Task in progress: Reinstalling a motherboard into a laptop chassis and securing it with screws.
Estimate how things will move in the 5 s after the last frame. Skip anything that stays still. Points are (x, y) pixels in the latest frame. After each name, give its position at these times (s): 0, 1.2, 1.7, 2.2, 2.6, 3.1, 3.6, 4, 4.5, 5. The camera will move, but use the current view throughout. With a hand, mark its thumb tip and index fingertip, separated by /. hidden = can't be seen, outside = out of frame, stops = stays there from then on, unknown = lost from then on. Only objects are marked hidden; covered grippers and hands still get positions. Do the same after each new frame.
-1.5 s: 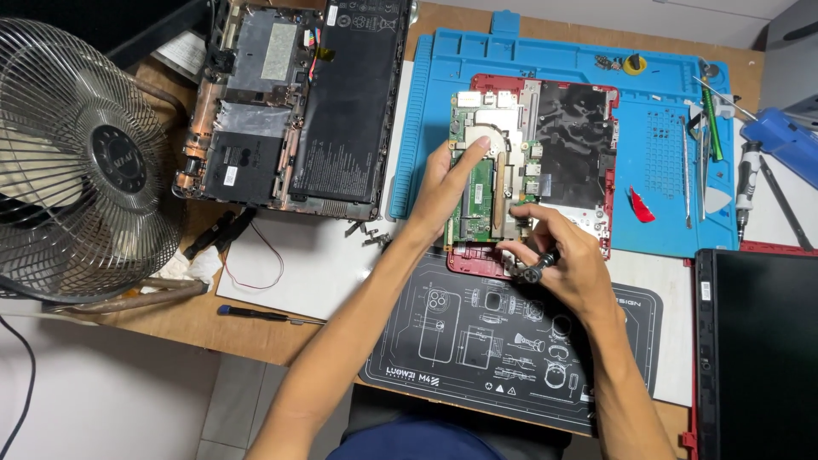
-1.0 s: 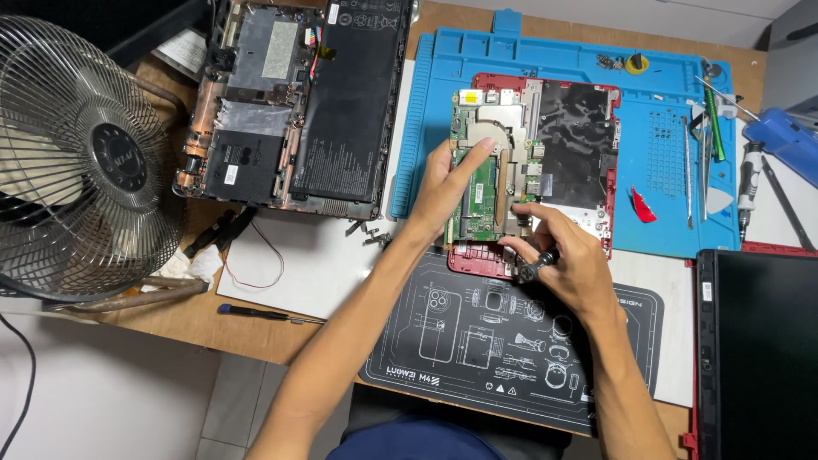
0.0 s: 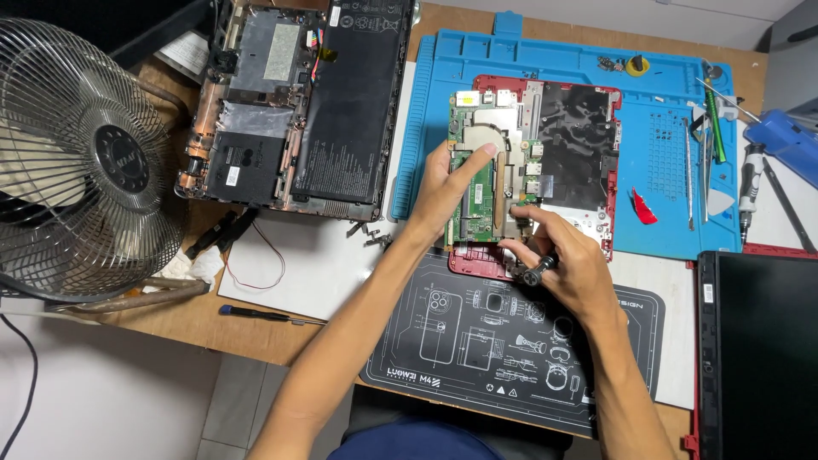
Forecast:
black precision screwdriver with silver cap: (539, 268) (578, 237) (582, 207) (564, 209) (593, 216) (595, 216) (636, 202) (760, 123) (725, 102) (641, 74)
left hand: (496, 149)/(496, 139) (497, 148)/(492, 146) (501, 147)/(493, 146) (500, 147)/(494, 147) (500, 149)/(493, 149) (500, 148)/(494, 148) (503, 147)/(494, 148) (500, 150)/(494, 133) (503, 152)/(450, 122) (506, 159)/(510, 134)
right hand: (507, 244)/(515, 212) (544, 225)/(564, 215) (586, 214)/(568, 206) (558, 208)/(563, 200) (564, 208)/(583, 205) (565, 214)/(586, 208) (605, 196)/(632, 194) (749, 114)/(759, 114) (706, 101)/(714, 94) (625, 79)/(641, 68)

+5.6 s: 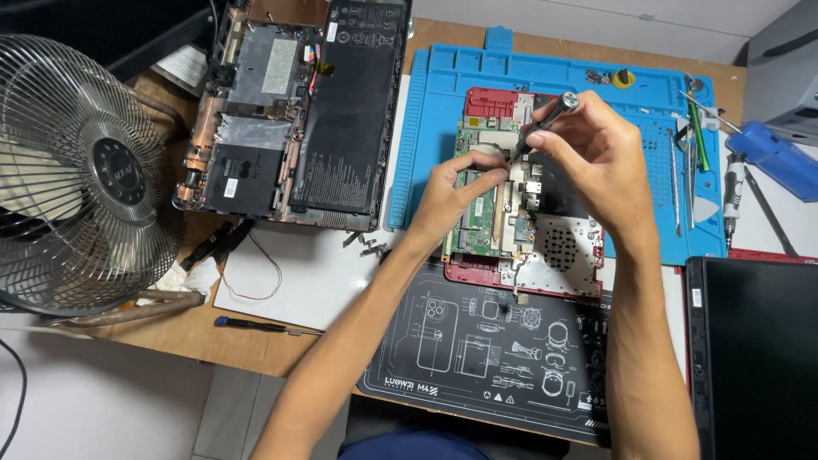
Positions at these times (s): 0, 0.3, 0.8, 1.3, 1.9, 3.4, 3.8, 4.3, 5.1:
green laptop motherboard with heatsink: (488, 189) (487, 190) (486, 188) (487, 188) (485, 188) (486, 188) (487, 189) (489, 186) (490, 172)
black precision screwdriver with silver cap: (541, 125) (547, 124) (539, 121) (555, 103) (504, 134) (512, 139) (511, 141) (505, 125) (656, 85)
left hand: (504, 174)/(508, 168) (501, 171)/(505, 168) (493, 165)/(499, 165) (478, 156)/(466, 107) (476, 151)/(469, 110) (481, 157)/(474, 110) (483, 158)/(475, 110) (483, 167)/(474, 112) (486, 170)/(446, 133)
right hand: (530, 136)/(536, 119) (533, 133)/(541, 118) (526, 133)/(541, 119) (546, 115)/(597, 75) (504, 149)/(521, 117) (514, 132)/(532, 123) (511, 133)/(529, 119) (496, 144)/(520, 94) (635, 90)/(655, 75)

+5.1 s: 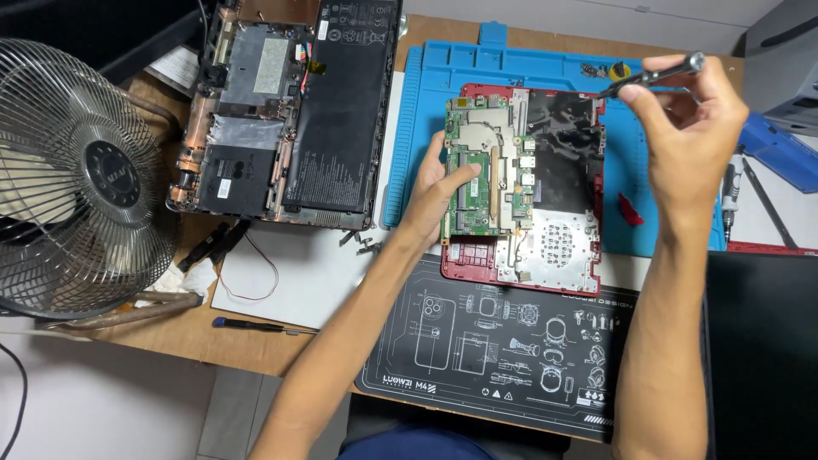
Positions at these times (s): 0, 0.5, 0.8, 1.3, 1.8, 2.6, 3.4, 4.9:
black precision screwdriver with silver cap: (649, 77) (692, 97) (692, 106) (670, 90) (554, 128) (547, 133) (549, 131) (532, 140)
left hand: (480, 165)/(440, 130) (483, 166)/(449, 124) (483, 166)/(449, 98) (489, 163)/(500, 145) (498, 170)/(500, 163) (497, 171)/(499, 165) (497, 169)/(504, 168) (479, 163)/(435, 98)
right hand: (628, 82)/(648, 66) (675, 98)/(696, 90) (668, 108)/(690, 102) (651, 98)/(676, 82) (542, 144)/(551, 120) (534, 151)/(545, 126) (532, 148)/(547, 124) (522, 157)/(521, 140)

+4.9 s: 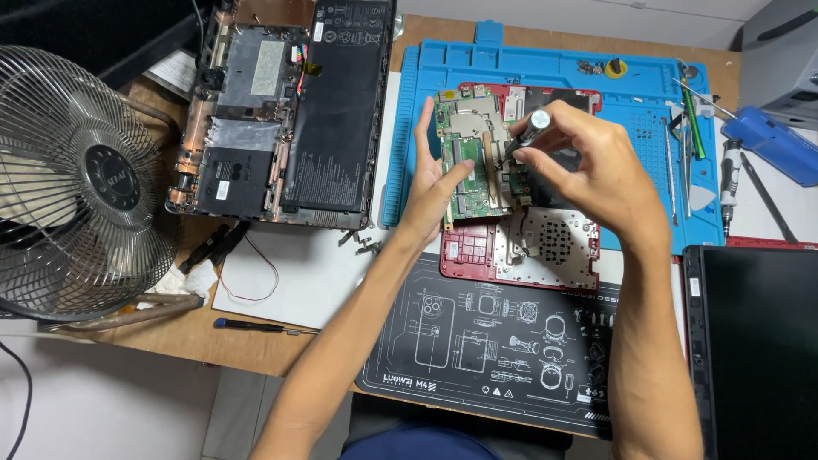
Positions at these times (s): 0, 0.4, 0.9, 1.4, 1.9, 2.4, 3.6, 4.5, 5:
left hand: (475, 161)/(431, 97) (476, 160)/(432, 96) (483, 162)/(483, 123) (492, 166)/(498, 161) (494, 167)/(497, 166) (494, 168)/(498, 168) (476, 150)/(492, 135) (479, 152)/(491, 134) (481, 155)/(491, 134)
right hand: (517, 154)/(516, 137) (514, 156)/(514, 139) (515, 155)/(514, 134) (516, 149)/(518, 128) (516, 149)/(522, 125) (520, 144)/(531, 122) (519, 147)/(528, 123) stops

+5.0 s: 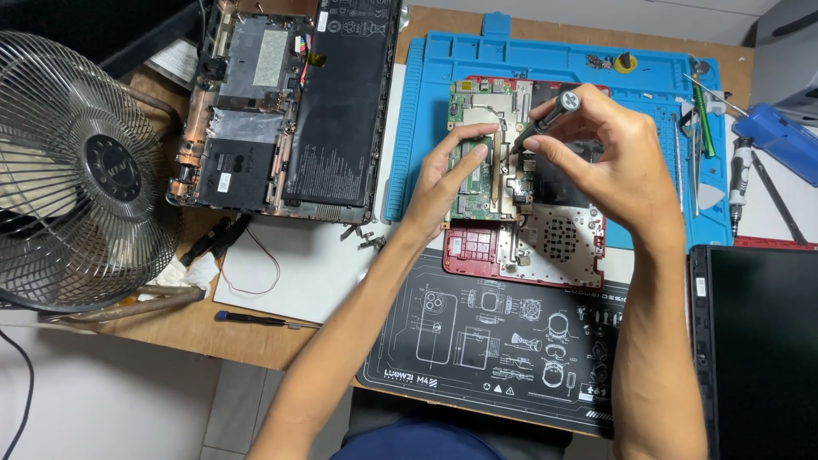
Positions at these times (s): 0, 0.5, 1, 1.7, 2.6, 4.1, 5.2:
black precision screwdriver with silver cap: (539, 125) (539, 127) (536, 130) (530, 136) (533, 151) (550, 149) (546, 144)
right hand: (524, 144)/(534, 122) (523, 145)/(535, 125) (523, 148)/(533, 129) (520, 156)/(534, 141) (521, 167)/(543, 152) (536, 166)/(543, 151) (534, 159)/(542, 149)

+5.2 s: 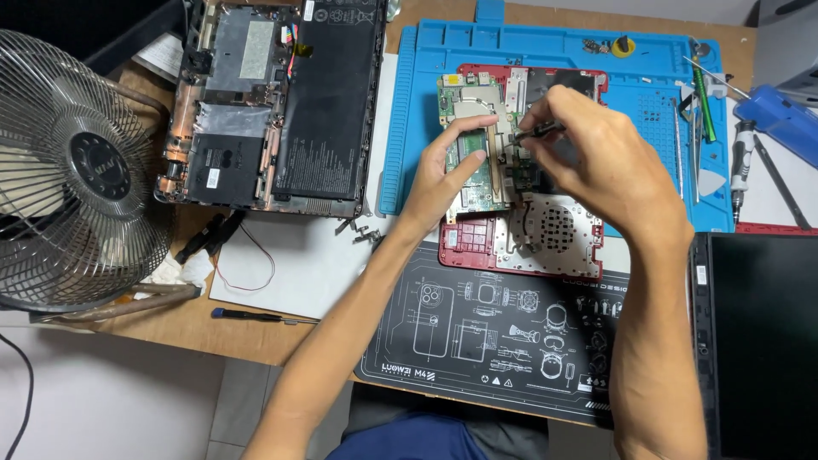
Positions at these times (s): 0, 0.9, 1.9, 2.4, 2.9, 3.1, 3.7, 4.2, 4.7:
green laptop motherboard with heatsink: (479, 144) (473, 141) (470, 142) (474, 141) (472, 141) (473, 141) (472, 141) (472, 138) (459, 125)
black precision screwdriver with silver cap: (539, 132) (528, 140) (522, 137) (529, 129) (528, 128) (530, 130) (528, 135) (534, 126) (565, 125)
left hand: (485, 152)/(495, 119) (479, 150)/(491, 118) (475, 150)/(487, 117) (475, 152)/(489, 119) (476, 153)/(489, 119) (475, 152)/(490, 117) (474, 153)/(489, 118) (476, 153)/(485, 110) (472, 143)/(468, 95)
right hand: (528, 147)/(535, 136) (520, 154)/(527, 144) (517, 151)/(521, 138) (521, 143)/(528, 133) (516, 136)/(526, 134) (522, 141)/(528, 136) (517, 148)/(529, 138) (524, 139)/(530, 134) (535, 133)/(559, 128)

